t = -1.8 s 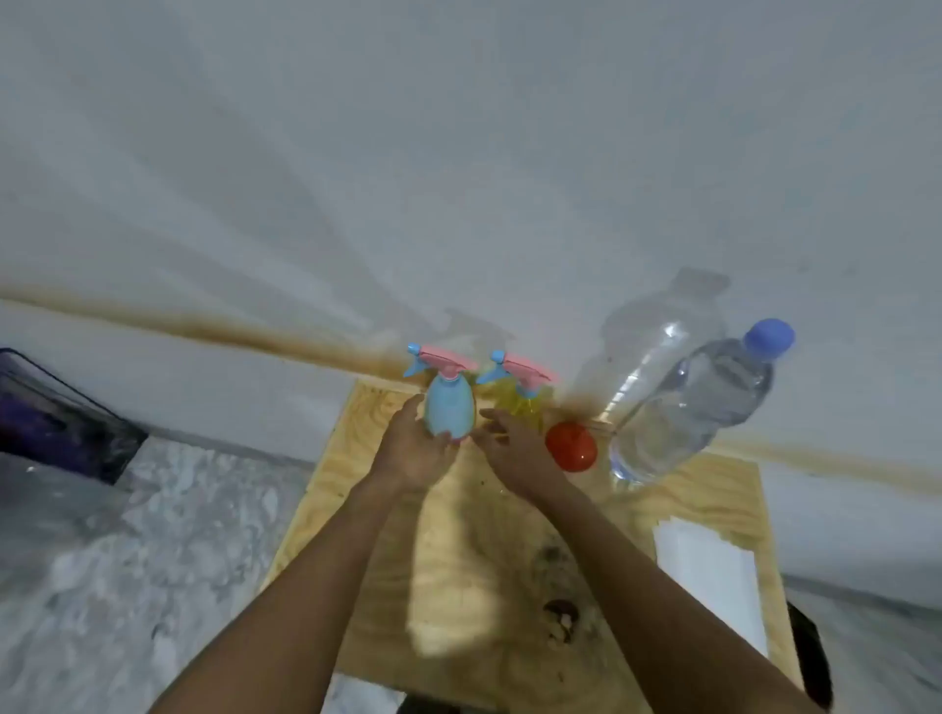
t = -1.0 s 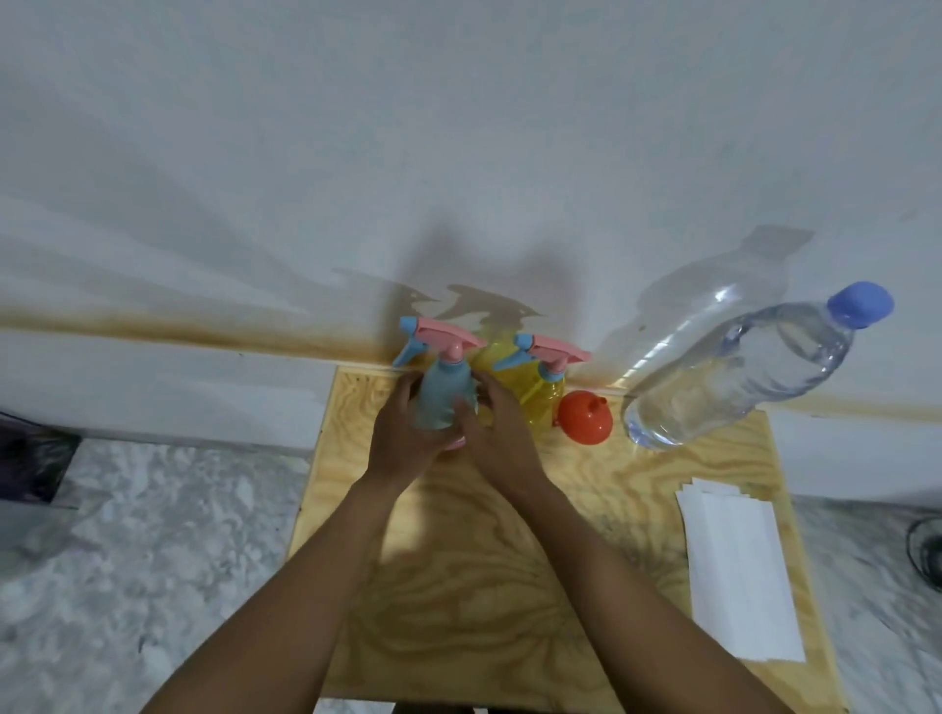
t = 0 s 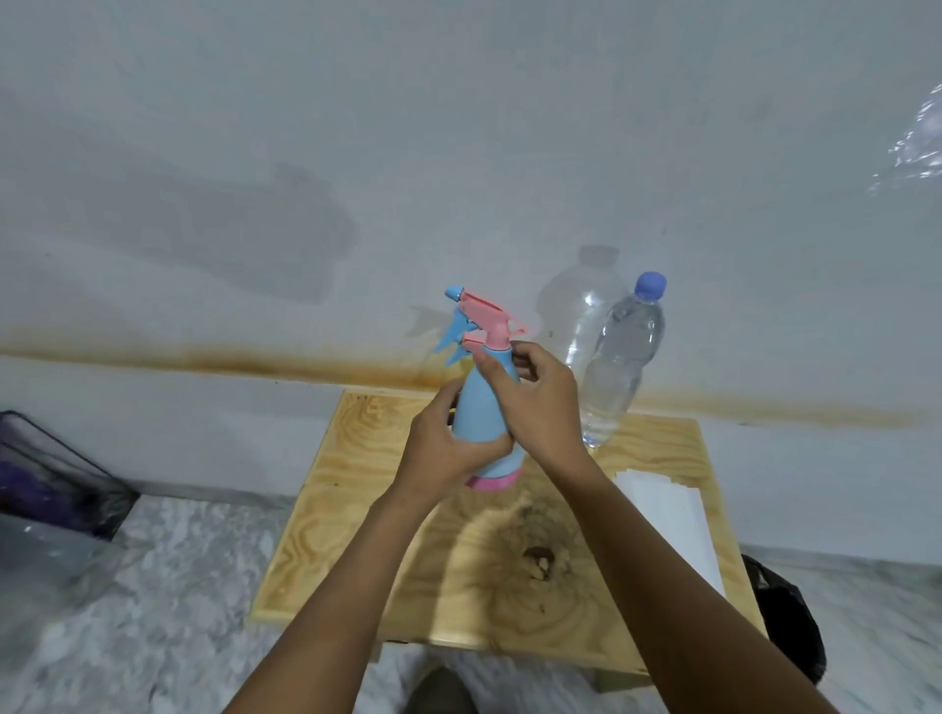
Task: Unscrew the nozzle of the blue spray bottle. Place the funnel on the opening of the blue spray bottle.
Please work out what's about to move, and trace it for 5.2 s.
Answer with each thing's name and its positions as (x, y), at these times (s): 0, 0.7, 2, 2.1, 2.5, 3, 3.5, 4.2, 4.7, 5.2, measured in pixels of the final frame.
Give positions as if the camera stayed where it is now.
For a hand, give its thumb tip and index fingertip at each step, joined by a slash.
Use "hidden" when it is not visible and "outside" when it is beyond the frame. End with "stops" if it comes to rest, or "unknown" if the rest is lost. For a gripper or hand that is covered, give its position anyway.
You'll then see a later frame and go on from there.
blue spray bottle body: (484, 417) (493, 415) (475, 395) (474, 396) (474, 405) (485, 409) (445, 418) (426, 466) (439, 494) (443, 496)
pink and blue spray nozzle with tube: (483, 318) (504, 310) (473, 286) (467, 291) (491, 316) (533, 291) (587, 232) (510, 440) (505, 475) (501, 480)
left hand: (514, 438)/(486, 389) (523, 426)/(487, 348) (516, 413)/(468, 341) (517, 415)/(467, 342) (519, 421)/(471, 347) (517, 431)/(472, 363) (474, 442)/(437, 387) (450, 493)/(411, 442) (464, 514)/(423, 466) (468, 503)/(433, 467)
right hand: (476, 349)/(487, 353) (490, 337)/(493, 322) (488, 322)/(500, 309) (483, 326)/(500, 311) (470, 338)/(495, 319) (497, 316)/(503, 322) (539, 257)/(539, 253) (484, 451)/(482, 465) (492, 478)/(488, 496) (503, 470)/(509, 488)

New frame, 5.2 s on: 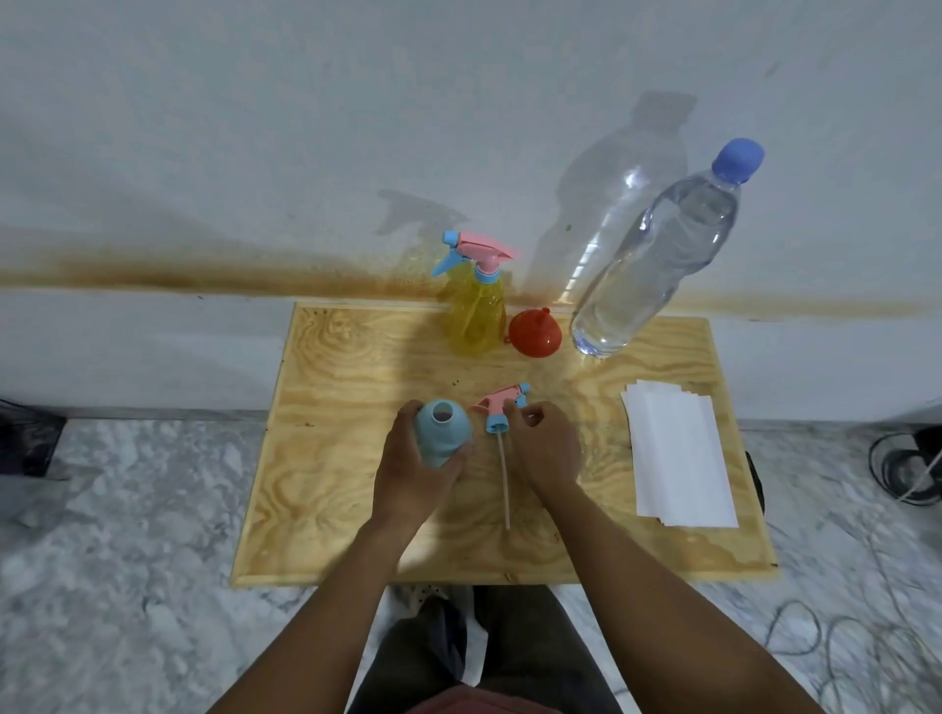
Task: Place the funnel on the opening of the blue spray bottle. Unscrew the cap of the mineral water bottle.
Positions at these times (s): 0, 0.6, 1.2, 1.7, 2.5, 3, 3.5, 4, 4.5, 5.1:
red funnel: (534, 333) (529, 330) (532, 350) (481, 385) (443, 392) (446, 381) (445, 394) (455, 395) stops
clear mineral water bottle: (658, 261) (658, 261) (658, 261) (658, 261) (658, 261) (658, 261) (658, 261) (658, 261) (661, 254) (640, 273)
left hand: (478, 446)/(430, 406) (475, 437)/(432, 400) (477, 435)/(420, 380) (447, 372)/(445, 337) (408, 368)/(409, 409) (411, 358)/(414, 396) (416, 369)/(412, 361) (478, 316)/(471, 296) (748, 271)/(683, 204) (735, 271)/(673, 219)
right hand: (511, 400)/(517, 418) (535, 321)/(542, 310) (560, 327)/(562, 324) (499, 326)/(506, 365) (486, 370)/(479, 380) (490, 357)/(481, 366) (488, 369)/(482, 371) (580, 348)/(570, 332) (744, 210)/(773, 179) (722, 188)/(733, 169)

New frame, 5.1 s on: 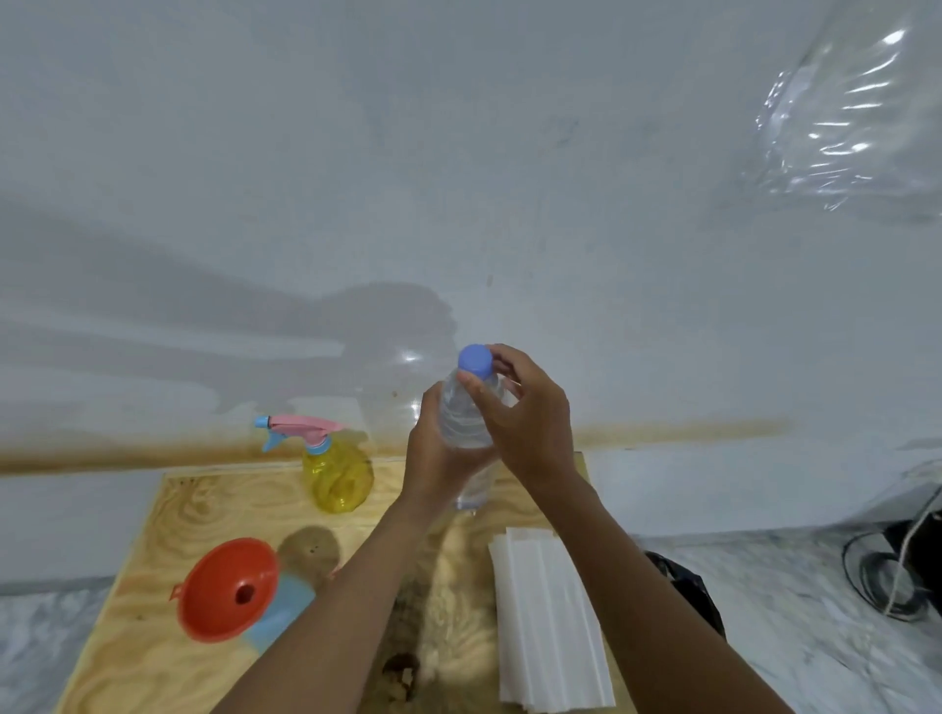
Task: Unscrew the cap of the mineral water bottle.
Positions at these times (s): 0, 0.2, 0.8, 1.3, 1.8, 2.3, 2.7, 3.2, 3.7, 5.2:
clear mineral water bottle: (471, 427) (464, 465) (451, 552) (463, 559) (467, 561) (463, 553) (456, 550) (455, 554) (459, 548) (460, 547)
blue bottle cap: (475, 361) (469, 404) (439, 516) (457, 534) (459, 545) (459, 526) (451, 526) (445, 539) (444, 539) (468, 684)
left hand: (518, 434)/(468, 386) (514, 486)/(459, 427) (496, 594)/(438, 514) (504, 586)/(467, 500) (505, 592)/(468, 512) (502, 583)/(466, 497) (493, 574)/(459, 493) (498, 582)/(460, 517) (497, 581)/(458, 498) (495, 580)/(452, 503)
right hand: (464, 373)/(482, 352) (456, 415)/(472, 391) (413, 524)/(447, 499) (431, 529)/(461, 514) (441, 539)/(454, 493) (452, 520)/(465, 481) (430, 512)/(467, 495) (430, 529)/(468, 487) (428, 534)/(460, 490) (461, 676)/(468, 655)

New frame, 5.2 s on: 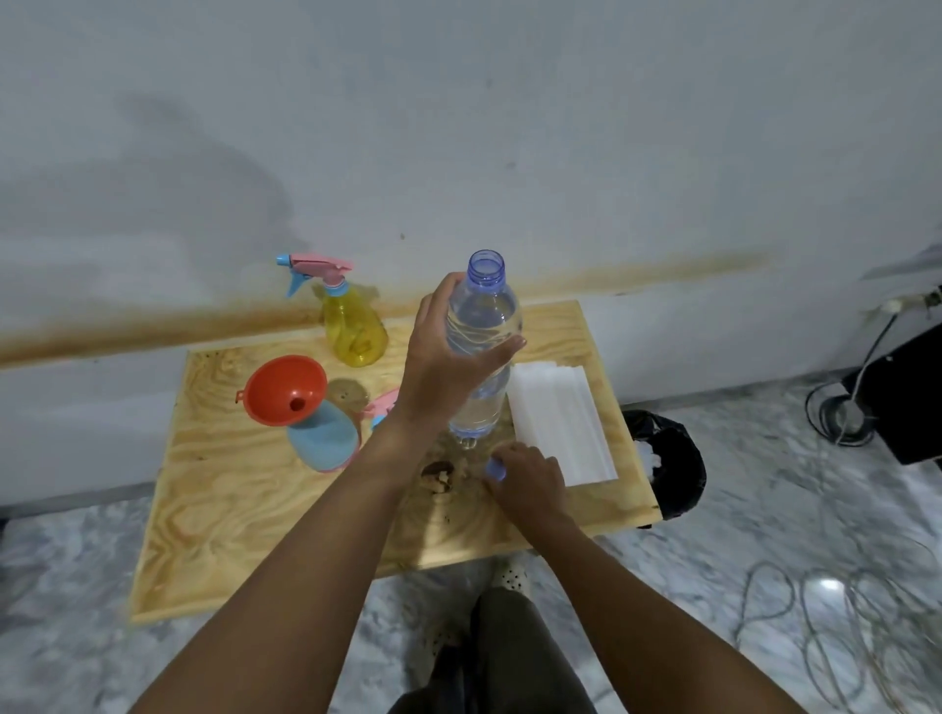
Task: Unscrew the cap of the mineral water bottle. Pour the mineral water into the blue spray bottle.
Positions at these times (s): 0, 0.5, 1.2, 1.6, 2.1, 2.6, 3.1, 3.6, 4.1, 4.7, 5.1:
clear mineral water bottle: (481, 347) (481, 343) (481, 338) (472, 320) (435, 385) (428, 439) (426, 456) (429, 459) (430, 464) (430, 470) (434, 471)
left hand: (519, 342)/(476, 279) (528, 342)/(485, 284) (498, 335)/(472, 274) (485, 299)/(459, 236) (245, 379)/(231, 376) (247, 389)/(255, 388) (248, 384)/(250, 383) stops
right hand: (490, 468)/(493, 457) (474, 405)/(510, 352) (441, 368)/(487, 289) (435, 342)/(472, 257) (387, 386)/(386, 290) (365, 420)/(364, 341) (343, 437)/(346, 366) (343, 437)/(342, 371) (344, 442)/(346, 379) (344, 448)/(349, 385) (353, 443)/(351, 389)

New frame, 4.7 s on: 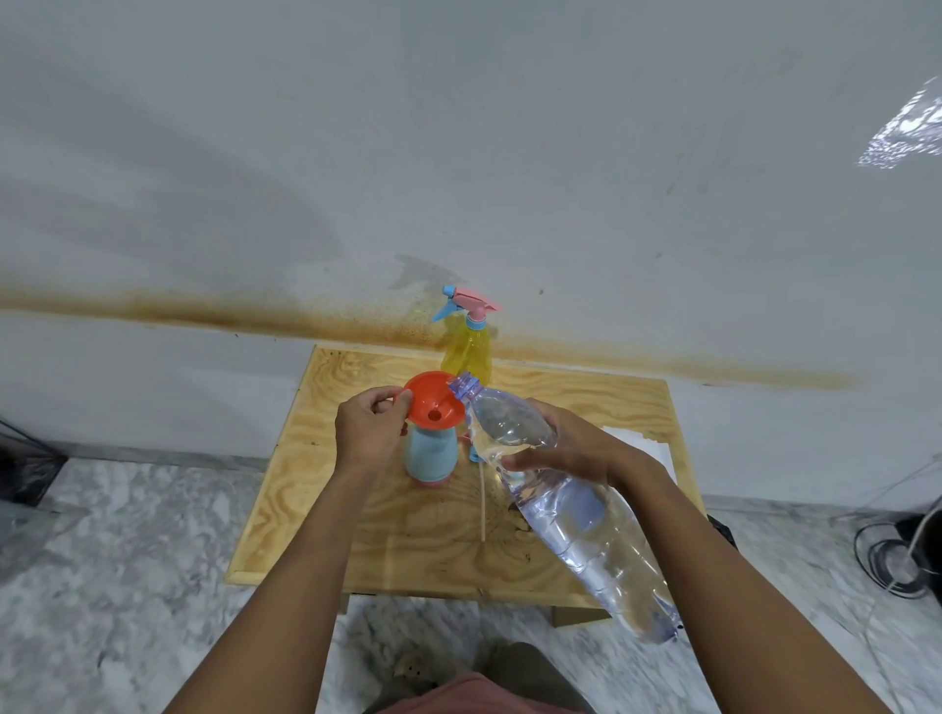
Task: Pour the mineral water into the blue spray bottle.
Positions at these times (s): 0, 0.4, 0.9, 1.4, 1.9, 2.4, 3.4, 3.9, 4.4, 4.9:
clear mineral water bottle: (565, 504) (569, 506) (568, 504) (565, 504) (554, 489) (541, 445) (575, 403) (594, 389) stops
left hand: (406, 389)/(406, 390) (407, 389)/(408, 390) (406, 389)/(407, 389) (407, 389)/(407, 389) (408, 389)/(408, 388) (409, 388)/(410, 389) (613, 352)/(589, 302) (629, 362)/(618, 321) (631, 364)/(609, 319) (433, 367)/(402, 341)
right hand: (500, 465)/(495, 411) (504, 463)/(497, 415) (504, 462)/(497, 415) (500, 463)/(494, 414) (493, 460)/(490, 398) (510, 426)/(540, 354) (551, 385)/(605, 340) (567, 383)/(628, 337) (572, 400)/(644, 384) (461, 406)/(469, 406)

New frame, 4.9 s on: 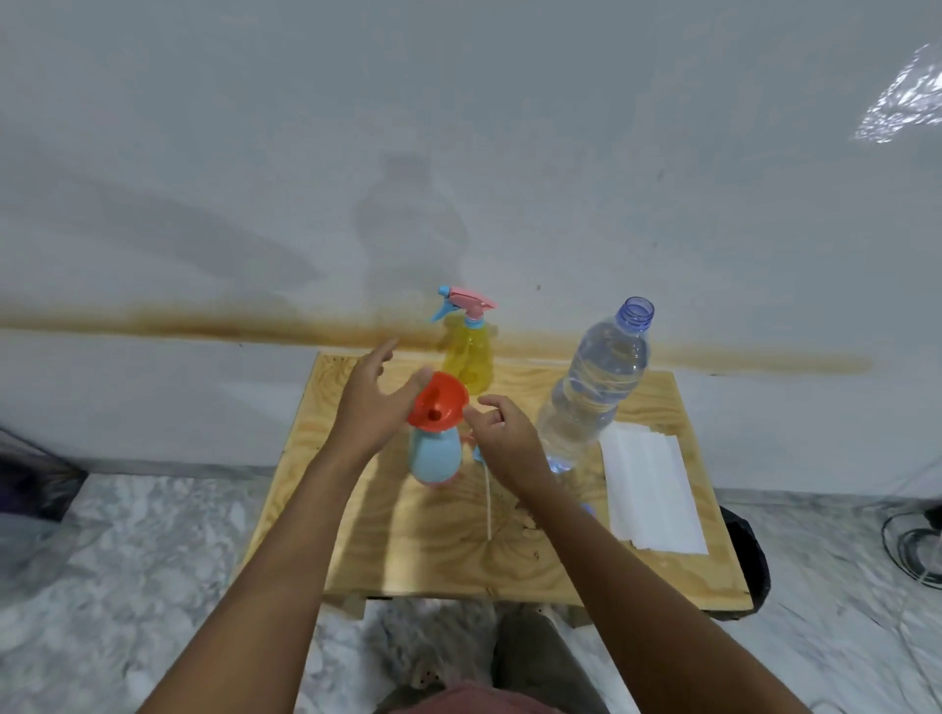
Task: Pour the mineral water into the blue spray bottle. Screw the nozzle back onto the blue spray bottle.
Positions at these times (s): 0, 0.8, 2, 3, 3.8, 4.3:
blue spray bottle body: (436, 455) (436, 455) (431, 442) (431, 440) (427, 431) (433, 430)
pink and blue spray nozzle with tube: (475, 446) (475, 446) (475, 446) (475, 446) (487, 403) (503, 325)
red funnel: (437, 400) (454, 391) (525, 448) (503, 477) stops
left hand: (430, 366)/(400, 342) (422, 437)/(412, 401) (445, 438)/(430, 410) (445, 438)/(427, 412) (449, 451)/(429, 411) (461, 457)/(434, 414)
right hand: (460, 404)/(470, 404) (489, 385)/(494, 388) (549, 473)/(547, 468) (485, 466)/(489, 457) (481, 419)/(493, 411) (494, 362)/(494, 340)

